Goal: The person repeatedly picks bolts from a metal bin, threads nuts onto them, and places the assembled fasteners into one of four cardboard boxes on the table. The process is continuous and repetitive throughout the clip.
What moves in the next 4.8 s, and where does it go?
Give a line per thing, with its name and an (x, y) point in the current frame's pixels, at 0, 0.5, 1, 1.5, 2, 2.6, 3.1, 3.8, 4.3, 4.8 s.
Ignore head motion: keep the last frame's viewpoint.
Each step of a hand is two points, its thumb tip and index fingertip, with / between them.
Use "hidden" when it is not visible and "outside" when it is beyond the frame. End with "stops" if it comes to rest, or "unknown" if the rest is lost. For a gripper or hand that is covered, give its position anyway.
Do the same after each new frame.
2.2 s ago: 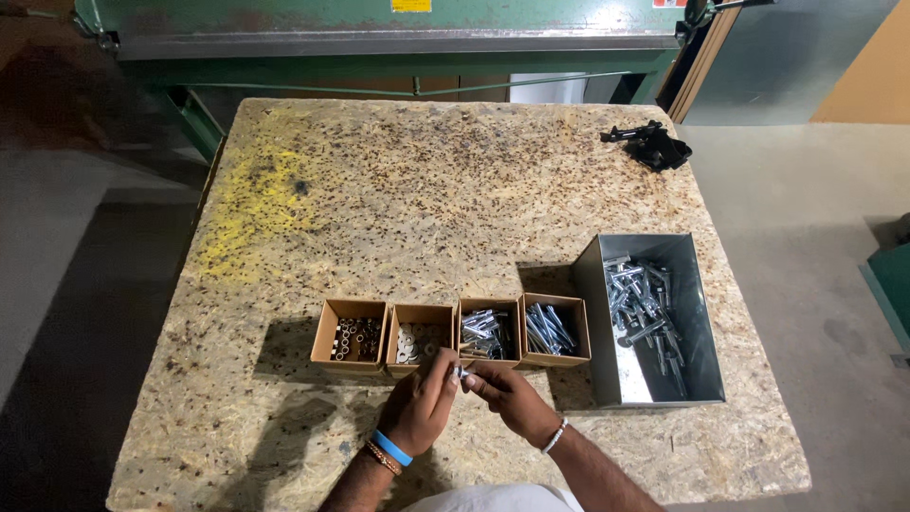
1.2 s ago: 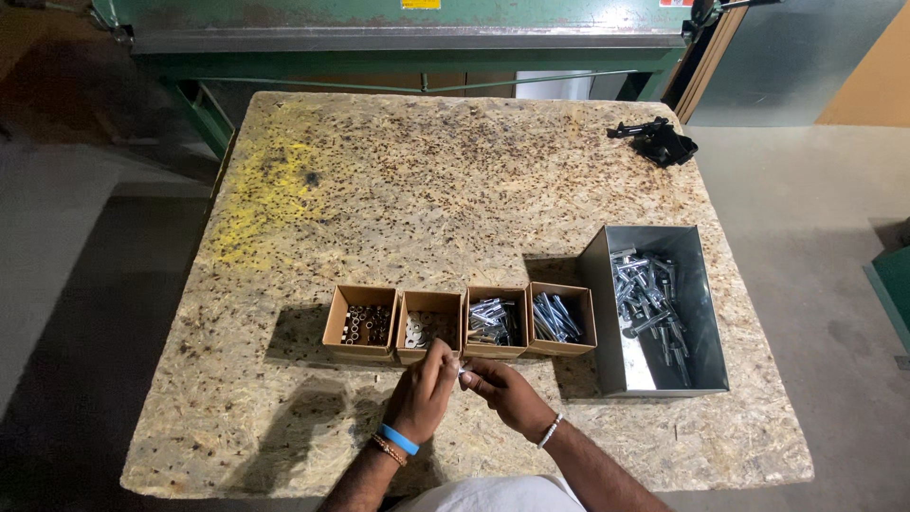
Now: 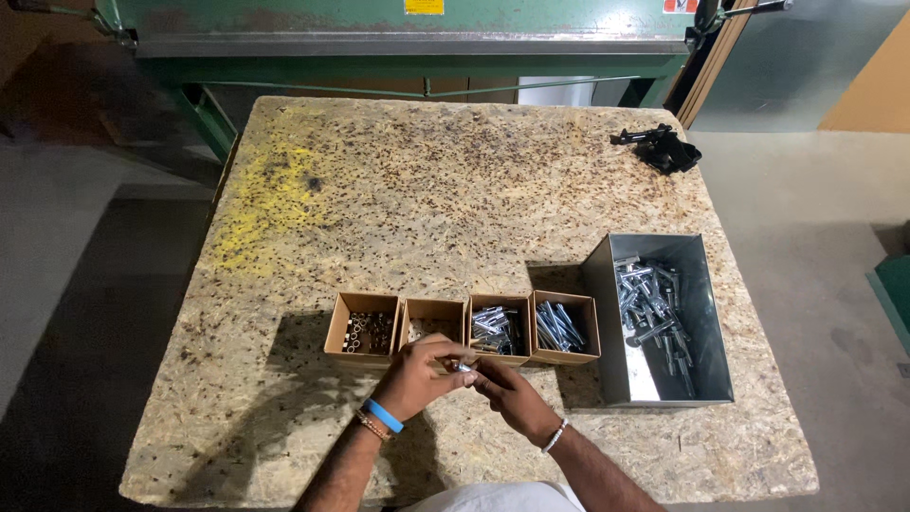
silver anchor bolt: (468, 370) (485, 364) (494, 370) (506, 374) (578, 340) (570, 320) hidden hidden hidden hidden
silver anchor bolt: hidden hidden hidden hidden hidden hidden (639, 335) (645, 333) (541, 383) (505, 390)
left hand: (466, 373)/(470, 352) (442, 347)/(445, 326) (486, 368)/(493, 365) (498, 374)/(492, 373) (481, 356)/(492, 348) (476, 359)/(482, 361) (487, 380)/(493, 385) (504, 389)/(507, 383) (507, 394)/(513, 375) (477, 379)/(472, 401)
right hand: (473, 375)/(467, 363) (493, 368)/(486, 354) (500, 375)/(494, 380) (520, 380)/(513, 362) (572, 343)/(573, 335) (579, 332)/(570, 325) (638, 338)/(653, 353) (637, 342)/(629, 345) (523, 387)/(525, 379) (489, 396)/(490, 401)

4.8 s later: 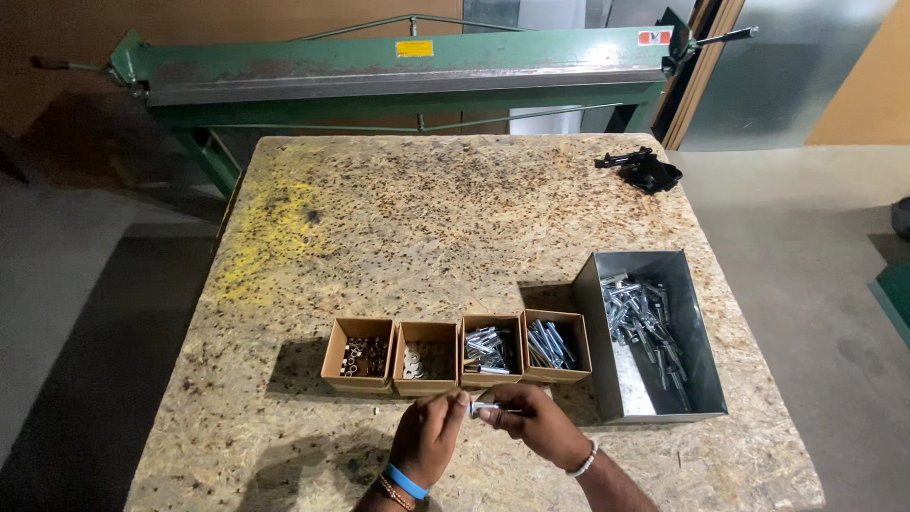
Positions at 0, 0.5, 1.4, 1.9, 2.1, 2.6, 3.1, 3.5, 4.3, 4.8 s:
left hand: (465, 398)/(462, 420) (470, 410)/(469, 406) (475, 408)/(477, 410) (477, 401)/(472, 417) (477, 405)/(475, 401) (475, 390)/(464, 416) (421, 358)/(426, 371) (403, 357)/(395, 342) (475, 382)/(487, 380) (505, 415)/(499, 409)
right hand: (478, 415)/(480, 420) (484, 408)/(487, 417) (488, 413)/(487, 417) (487, 410)/(491, 417) (489, 408)/(489, 413) (484, 411)/(483, 411) (487, 402)/(485, 403) (492, 396)/(483, 388) (500, 397)/(488, 396) (505, 413)/(498, 412)

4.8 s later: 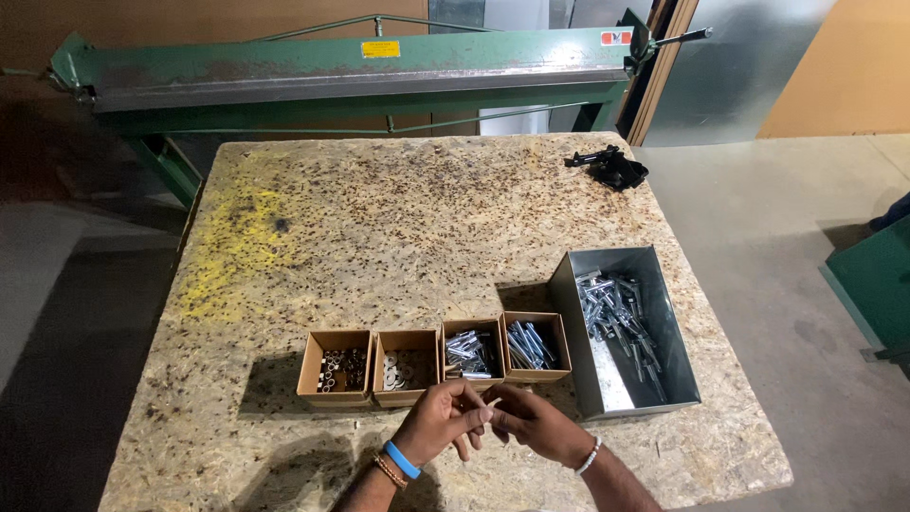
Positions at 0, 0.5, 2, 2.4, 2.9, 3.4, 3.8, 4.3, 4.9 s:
silver anchor bolt: (491, 408) (554, 357) hidden hidden hidden hidden hidden hidden hidden
silver anchor bolt: hidden hidden (614, 336) (575, 386) (495, 420) (484, 422) (487, 424) (488, 430) (480, 430)
left hand: (489, 416)/(482, 411) (460, 373)/(464, 359) (470, 408)/(473, 404) (508, 405)/(512, 387) (480, 418)/(485, 411) (463, 415)/(461, 420) (469, 419)/(465, 425) (473, 422)/(465, 436) (461, 423)/(461, 427)
right hand: (488, 414)/(482, 413) (548, 361)/(547, 357) (602, 340)/(602, 353) (596, 402)/(586, 406) (493, 425)/(486, 431) (474, 428)/(479, 433) (477, 429)/(479, 434) (477, 435)/(483, 444) (470, 434)/(476, 443)

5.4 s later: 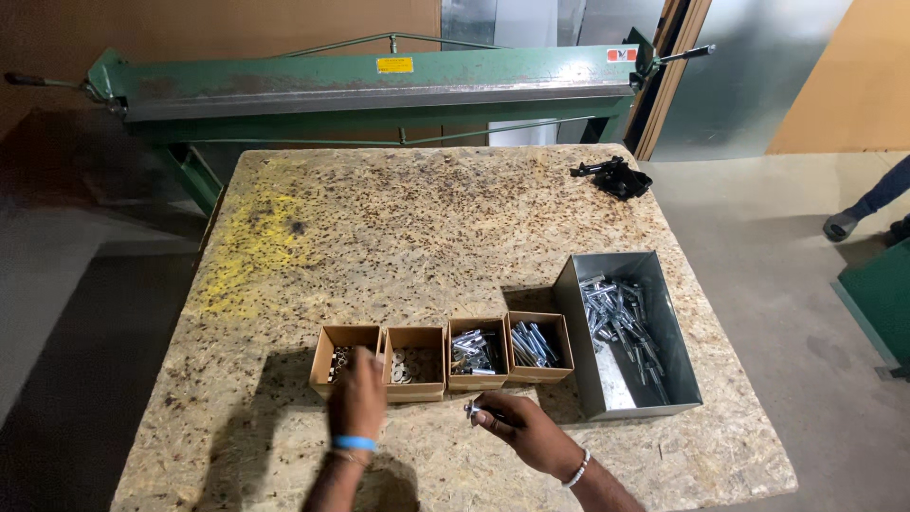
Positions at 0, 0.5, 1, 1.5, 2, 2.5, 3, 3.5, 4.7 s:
silver anchor bolt: (482, 411) (474, 400) (488, 395) (497, 410) (555, 349) hidden hidden hidden hidden
silver anchor bolt: hidden hidden hidden hidden hidden hidden hidden (658, 365) (537, 428)
left hand: (381, 360)/(376, 360) (469, 399)/(471, 384) (457, 374)/(459, 364) (492, 404)/(486, 403) (464, 369)/(470, 364) (459, 384)/(463, 372) (472, 397)/(477, 388) (491, 397)/(494, 391) (531, 415)/(513, 425)
right hand: (474, 416)/(473, 422) (468, 411)/(461, 403) (489, 405)/(478, 391) (490, 418)/(483, 415) (545, 356)/(546, 348) (601, 346)/(597, 329) (598, 356)/(596, 346) (646, 367)/(652, 361) (527, 433)/(523, 441)

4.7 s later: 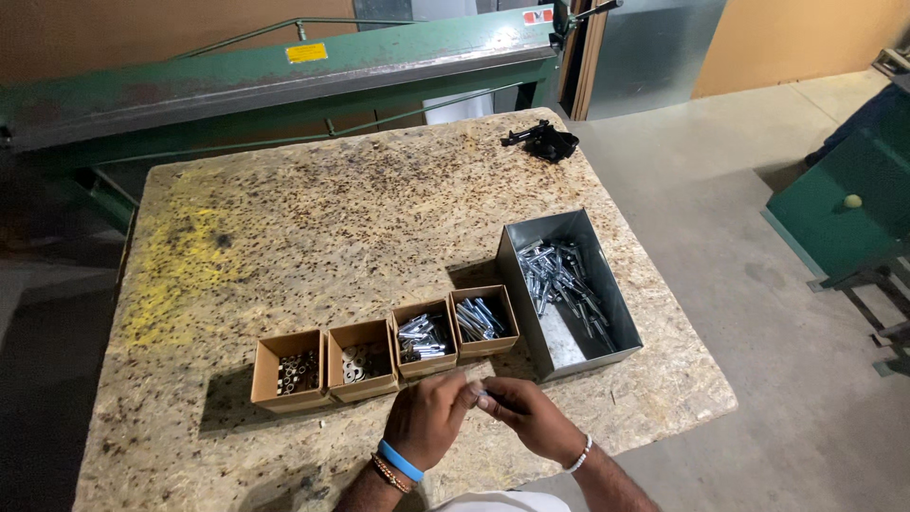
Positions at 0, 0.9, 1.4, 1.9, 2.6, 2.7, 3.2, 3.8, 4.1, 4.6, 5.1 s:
silver anchor bolt: (485, 395) (459, 397) (439, 388) (422, 377) (427, 376) (430, 377) (450, 374) (485, 314) hidden hidden hidden
silver anchor bolt: hidden hidden hidden hidden hidden hidden hidden hidden hidden (555, 289) (563, 319)
left hand: (476, 384)/(462, 397) (447, 390)/(445, 382) (427, 385)/(425, 383) (321, 359)/(303, 346) (390, 367)/(384, 346) (407, 366)/(412, 359) (430, 370)/(429, 372) (424, 360)/(426, 352) (422, 363)/(424, 354) (431, 364)/(434, 358) (445, 361)/(445, 353)
right hand: (476, 402)/(474, 411) (451, 401)/(442, 403) (431, 396)/(424, 398) (418, 385)/(422, 393) (432, 384)/(422, 384) (431, 388)/(418, 381) (454, 383)/(449, 375) (483, 319)/(482, 312) (522, 310)/(518, 301) (550, 286)/(564, 303) (584, 323)/(576, 338)

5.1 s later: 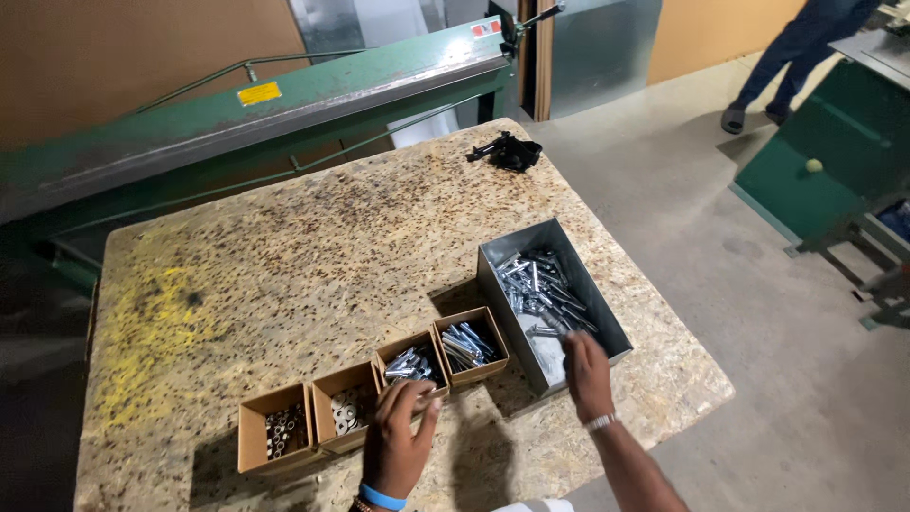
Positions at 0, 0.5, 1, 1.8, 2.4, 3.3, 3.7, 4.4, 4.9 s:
silver anchor bolt: (549, 333) (448, 411) (432, 417) (428, 420) (427, 425) (412, 426) (403, 431) stops
left hand: (433, 399)/(433, 390) (427, 409)/(439, 396) (418, 423)/(419, 412) (416, 427)/(416, 415) (416, 419)/(408, 432) (398, 421)/(398, 426) (389, 410)/(375, 443) (304, 413)/(296, 412) (402, 432)/(404, 412)
right hand: (570, 334)/(565, 350) (464, 420)/(455, 428) (437, 420)/(447, 436) (431, 425)/(433, 437) (425, 429)/(427, 439) (411, 431)/(418, 441) (400, 435)/(408, 444) (407, 426)/(417, 438) (405, 433)/(397, 428)

